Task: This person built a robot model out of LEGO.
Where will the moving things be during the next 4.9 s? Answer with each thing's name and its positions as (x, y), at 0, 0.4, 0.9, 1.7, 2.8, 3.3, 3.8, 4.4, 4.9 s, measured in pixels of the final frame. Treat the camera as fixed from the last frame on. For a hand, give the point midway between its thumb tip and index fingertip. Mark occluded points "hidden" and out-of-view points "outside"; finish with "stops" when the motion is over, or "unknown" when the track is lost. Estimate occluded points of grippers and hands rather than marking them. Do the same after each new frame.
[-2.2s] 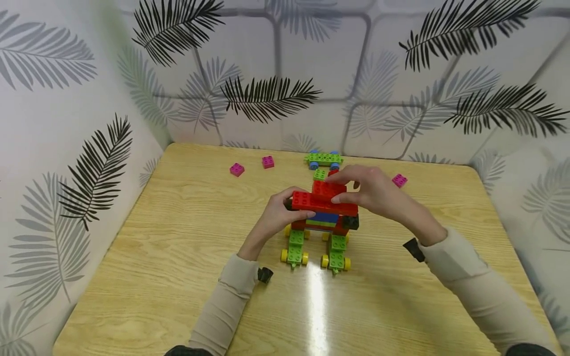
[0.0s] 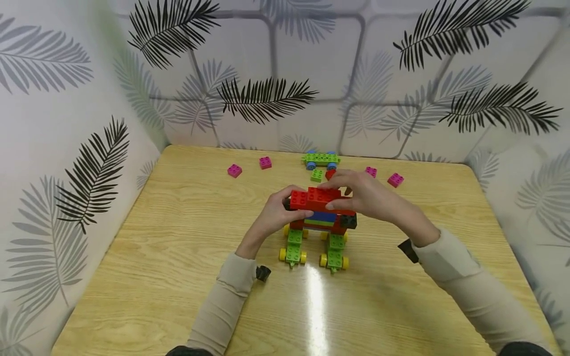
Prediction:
pink square brick: (234, 170) (234, 170) (234, 170) (234, 170) (237, 172) (243, 179) (270, 173) (297, 186) (301, 186)
left hand: (310, 202) (310, 202) (309, 201) (277, 176) (243, 171) (250, 179) (278, 172) (303, 187) (306, 188)

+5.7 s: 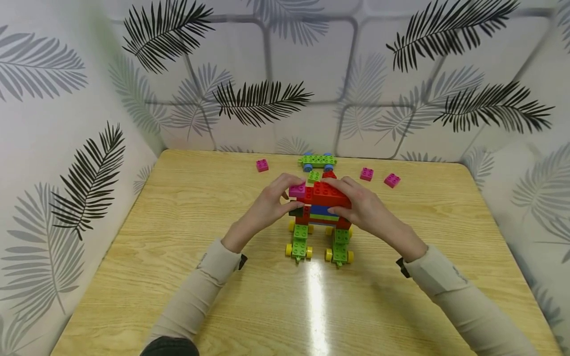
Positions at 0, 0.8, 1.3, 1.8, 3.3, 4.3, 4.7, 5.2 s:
pink square brick: (262, 165) (262, 165) (262, 165) (262, 165) (282, 173) (291, 183) (290, 185) (288, 181)
left hand: (304, 193) (304, 193) (292, 171) (269, 163) (290, 172) (298, 184) stops

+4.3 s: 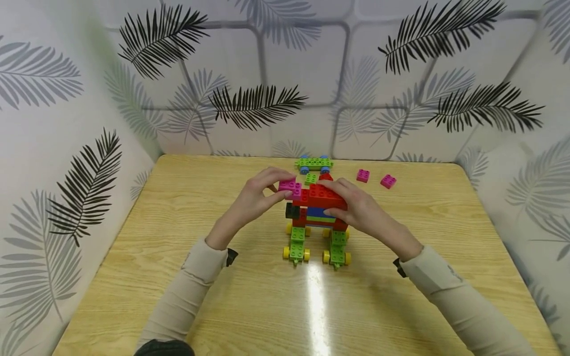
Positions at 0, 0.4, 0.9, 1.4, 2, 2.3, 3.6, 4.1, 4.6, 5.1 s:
left hand: (293, 186) (293, 187) (291, 185) (291, 184) (294, 186) (293, 186) (294, 188) (300, 189) (323, 183) (325, 196)
right hand: (320, 197) (320, 197) (320, 197) (320, 195) (319, 195) (319, 195) (320, 197) (321, 195) (350, 171) (370, 177)

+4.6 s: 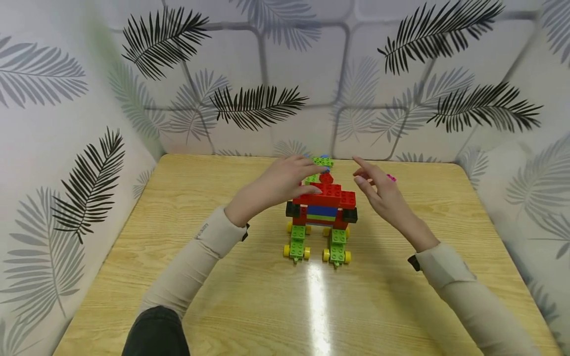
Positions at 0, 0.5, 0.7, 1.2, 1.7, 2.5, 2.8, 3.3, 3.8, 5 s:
pink square brick: (392, 178) (392, 178) (392, 178) (385, 184) (386, 189) (351, 191) stops
left hand: (322, 182) (324, 195) (322, 193) stops
right hand: (350, 170) (370, 177) (372, 178) (376, 182) (375, 187) (347, 189) (345, 192) (344, 192) (343, 193) (346, 180)

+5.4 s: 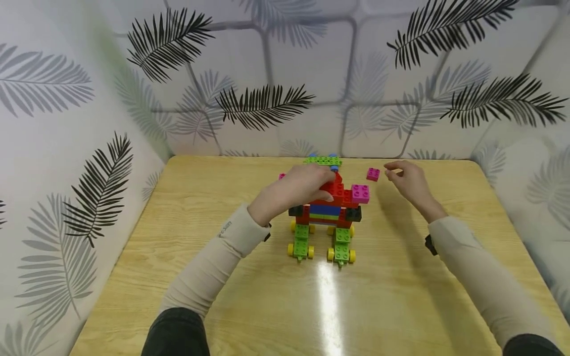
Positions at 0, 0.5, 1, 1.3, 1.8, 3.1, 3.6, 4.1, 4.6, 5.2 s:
pink square brick: (373, 174) (373, 177) (375, 184) (376, 187) (383, 171) (370, 185) stops
left hand: (329, 195) (327, 196) (328, 197) (327, 196) (328, 196) (329, 195) (329, 195) (328, 196) (328, 195) (316, 186)
right hand: (377, 169) (363, 178) (368, 184) (367, 186) (371, 171) (358, 186) stops

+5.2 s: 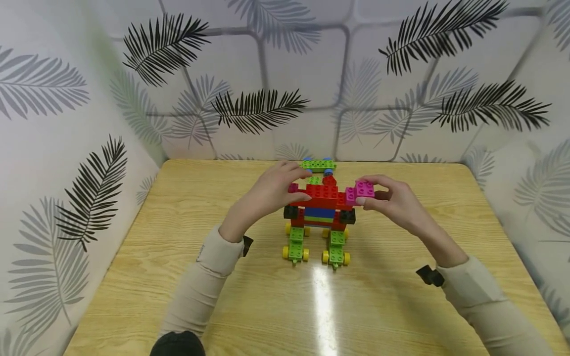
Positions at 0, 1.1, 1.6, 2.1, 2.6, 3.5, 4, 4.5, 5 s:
long red brick: (322, 192) (310, 208) (305, 210) stops
multicolored wheeled LEGO robot model: (319, 221) (309, 234) stops
pink square brick: (293, 188) (281, 207) stops
pink square brick: (351, 196) (341, 210) (335, 213) stops
pink square brick: (364, 189) (354, 205) (348, 208) stops
small red brick: (330, 181) (330, 181) (330, 181) (326, 183) (327, 186) (306, 184) (299, 204) stops
left hand: (311, 188) (294, 207) (290, 211) (282, 209) stops
right hand: (353, 190) (347, 194) (327, 182) (324, 185) (324, 188) (311, 182) (305, 203) stops

